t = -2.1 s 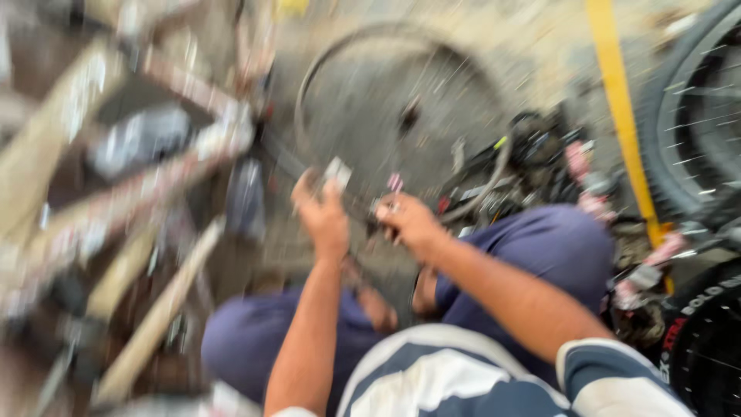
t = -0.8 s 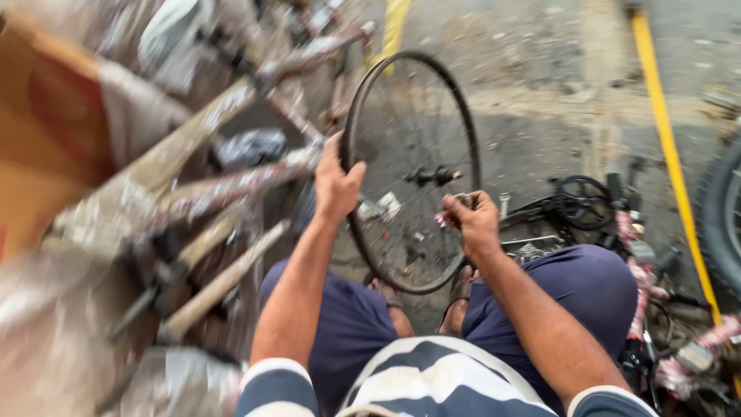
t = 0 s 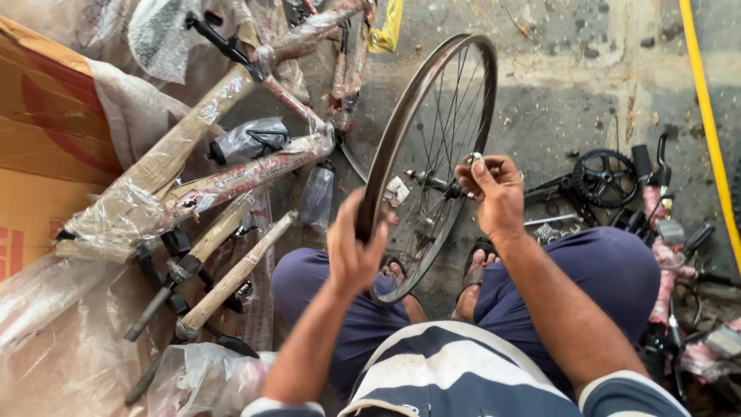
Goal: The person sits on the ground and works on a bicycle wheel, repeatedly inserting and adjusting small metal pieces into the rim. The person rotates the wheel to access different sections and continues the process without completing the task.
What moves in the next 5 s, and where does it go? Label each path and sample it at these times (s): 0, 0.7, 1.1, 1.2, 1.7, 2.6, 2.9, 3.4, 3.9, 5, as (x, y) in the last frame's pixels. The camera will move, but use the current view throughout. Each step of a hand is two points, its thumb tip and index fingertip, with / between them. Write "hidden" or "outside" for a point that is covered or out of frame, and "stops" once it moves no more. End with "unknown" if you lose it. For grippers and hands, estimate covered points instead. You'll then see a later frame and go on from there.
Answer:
spoked bicycle wheel without tire: (428, 170) (418, 182) (427, 181) (428, 178) (426, 177) (430, 175) (433, 188) stops
small silver spoke wrench: (472, 160) (419, 186) (399, 196) (404, 191) (407, 187) (393, 179) (405, 173) hidden hidden (423, 186)
left hand: (384, 219)/(370, 188) (379, 198)/(371, 165) (380, 216)/(372, 185) (381, 214)/(372, 183) (378, 211)/(369, 179) (386, 210)/(379, 177) (393, 210)/(388, 179) (400, 209)/(394, 174) (409, 218)/(402, 181) (419, 219)/(406, 180)
right hand: (477, 159)/(477, 156) (418, 202)/(423, 186) (396, 214)/(404, 197) (401, 209)/(407, 193) (404, 205)/(414, 187) (400, 180)/(391, 169) (398, 165)/(388, 170) (406, 187)/(404, 162) (422, 161)/(411, 162) (427, 181)/(425, 161)

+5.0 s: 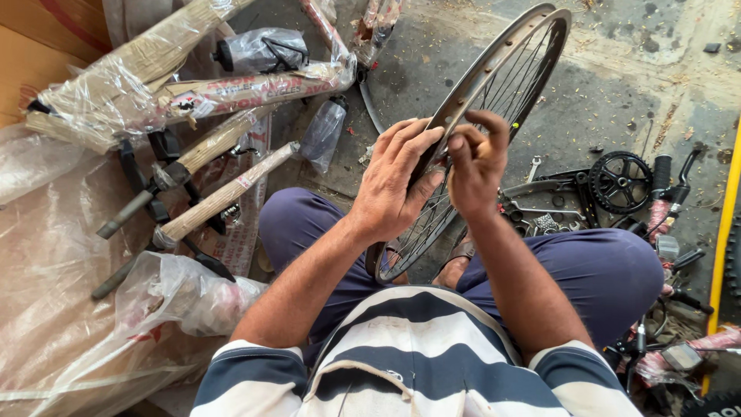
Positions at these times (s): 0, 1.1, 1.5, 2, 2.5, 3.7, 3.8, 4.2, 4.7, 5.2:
left hand: (440, 174)/(437, 128) (426, 180)/(437, 130) (436, 183)/(441, 129) (431, 177)/(433, 126) (439, 185)/(435, 126) (449, 192)/(417, 122) (450, 192)/(420, 122) (451, 191)/(419, 120) (454, 194)/(421, 122) (448, 190)/(410, 120)
right hand: (455, 137)/(458, 114) (431, 161)/(449, 127) (468, 143)/(464, 132) (453, 144)/(444, 131) (435, 157)/(448, 132) (457, 150)/(455, 126) (463, 146)/(454, 126) (457, 138)/(443, 129) (465, 143)/(467, 133) (452, 150)/(446, 136)

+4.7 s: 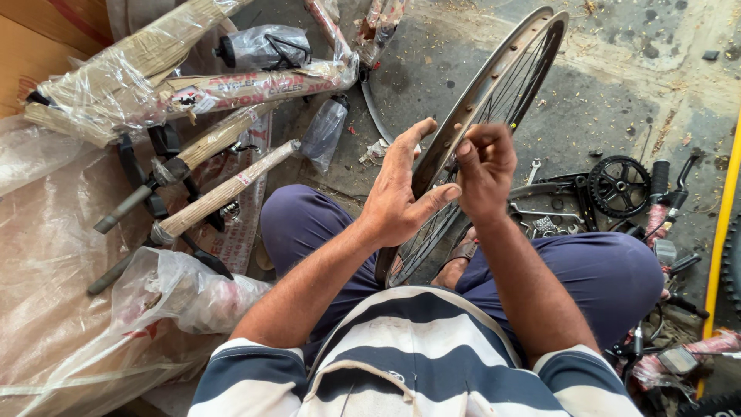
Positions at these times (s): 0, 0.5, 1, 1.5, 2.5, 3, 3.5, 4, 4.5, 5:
spoked bicycle wheel without tire: (472, 148) (467, 147) (470, 147) (473, 149) (459, 155) stops
small silver spoke wrench: hidden (452, 146) (455, 149) hidden hidden (460, 128) (462, 32) (452, 31) (444, 28) (439, 27)
left hand: (456, 194)/(424, 122) (450, 191)/(413, 120) (450, 192)/(418, 120) (454, 185)/(440, 126) (440, 130)/(447, 115) (437, 125)/(440, 114) (453, 127)/(450, 122) (439, 125)/(438, 120) (433, 123)/(433, 117) (431, 127)/(429, 116)
right hand: (468, 144)/(469, 134) (454, 151)/(448, 136) (445, 155)/(439, 133) (448, 158)/(451, 131) (471, 118)/(460, 113) (457, 146)/(466, 127) (449, 56)/(470, 36) (440, 55)/(464, 34) (433, 53)/(455, 31) (429, 54)/(449, 30)

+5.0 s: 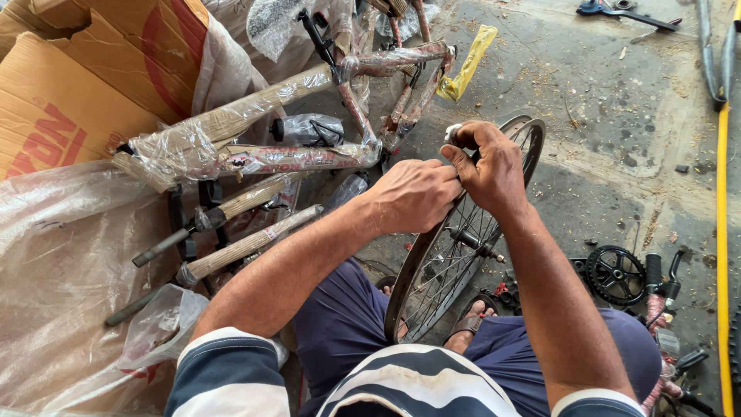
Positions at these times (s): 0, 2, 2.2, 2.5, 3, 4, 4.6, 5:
small silver spoke wrench: (453, 132) hidden hidden hidden (458, 140) (457, 140) (458, 141) (479, 188)
left hand: (444, 205)/(442, 196) (448, 214)/(450, 204) (451, 213)/(448, 206) (450, 213)/(445, 206) (449, 212)/(448, 205) (446, 213)/(447, 204) (458, 205)/(444, 199) (433, 212)/(429, 210)

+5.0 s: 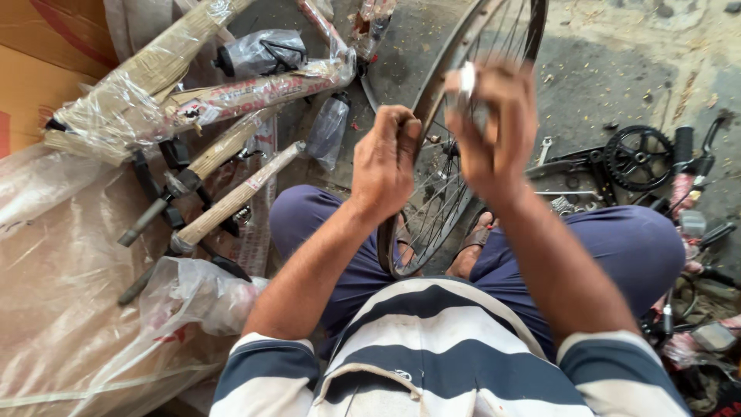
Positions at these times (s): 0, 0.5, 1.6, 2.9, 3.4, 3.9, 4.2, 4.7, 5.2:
small silver spoke wrench: (465, 80) (413, 134) hidden (434, 169) (445, 170) (455, 171) (461, 171) (460, 164) (424, 195)
left hand: (414, 123)/(409, 121) (400, 122)/(399, 120) (398, 122)/(395, 125) (414, 134)/(409, 133) (437, 139)/(431, 136) (404, 140)/(408, 135) (431, 157)/(436, 151) (433, 156)/(426, 139) (415, 165)/(416, 156)
right hand: (445, 105)/(461, 87) (408, 156)/(402, 137) (409, 161)/(412, 138) (428, 169)/(417, 159) (456, 162)/(447, 167) (459, 175)/(443, 145) (451, 179)/(460, 162) (461, 185)/(466, 168) (428, 209)/(430, 192)

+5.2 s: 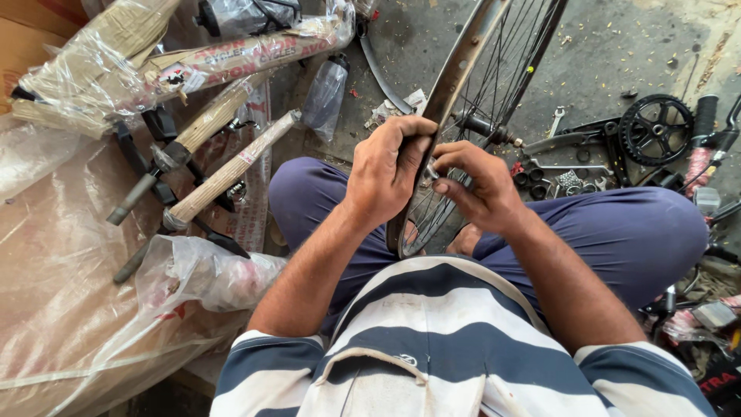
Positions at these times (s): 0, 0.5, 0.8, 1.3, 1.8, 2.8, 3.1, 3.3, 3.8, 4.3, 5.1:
spoked bicycle wheel without tire: (477, 110) (468, 110) (472, 116) (462, 113) (467, 119) (457, 114) (452, 114) (452, 118) (449, 115) (464, 114) (468, 105)
small silver spoke wrench: (432, 170) (429, 169) (431, 161) (435, 148) hidden hidden (434, 180) (432, 173) (429, 160) (417, 163) (420, 159)
left hand: (424, 137)/(425, 127) (389, 97)/(402, 91) (459, 88)/(451, 89) (438, 77)/(436, 88) (454, 84)/(453, 92) (446, 69)/(445, 77) (433, 68)/(435, 76) (434, 68)/(438, 78) (429, 60)/(432, 73) (416, 57)/(421, 70) (419, 48)/(420, 56)
right hand: (436, 184)/(438, 166) (433, 172)/(418, 167) (428, 169)/(419, 179) (420, 181)/(423, 161) (440, 178)/(434, 157) (434, 167)/(429, 165) (416, 182)/(418, 152) (435, 171)/(434, 150) (428, 159)/(423, 142) (414, 176)/(414, 149) (403, 169)/(408, 137)

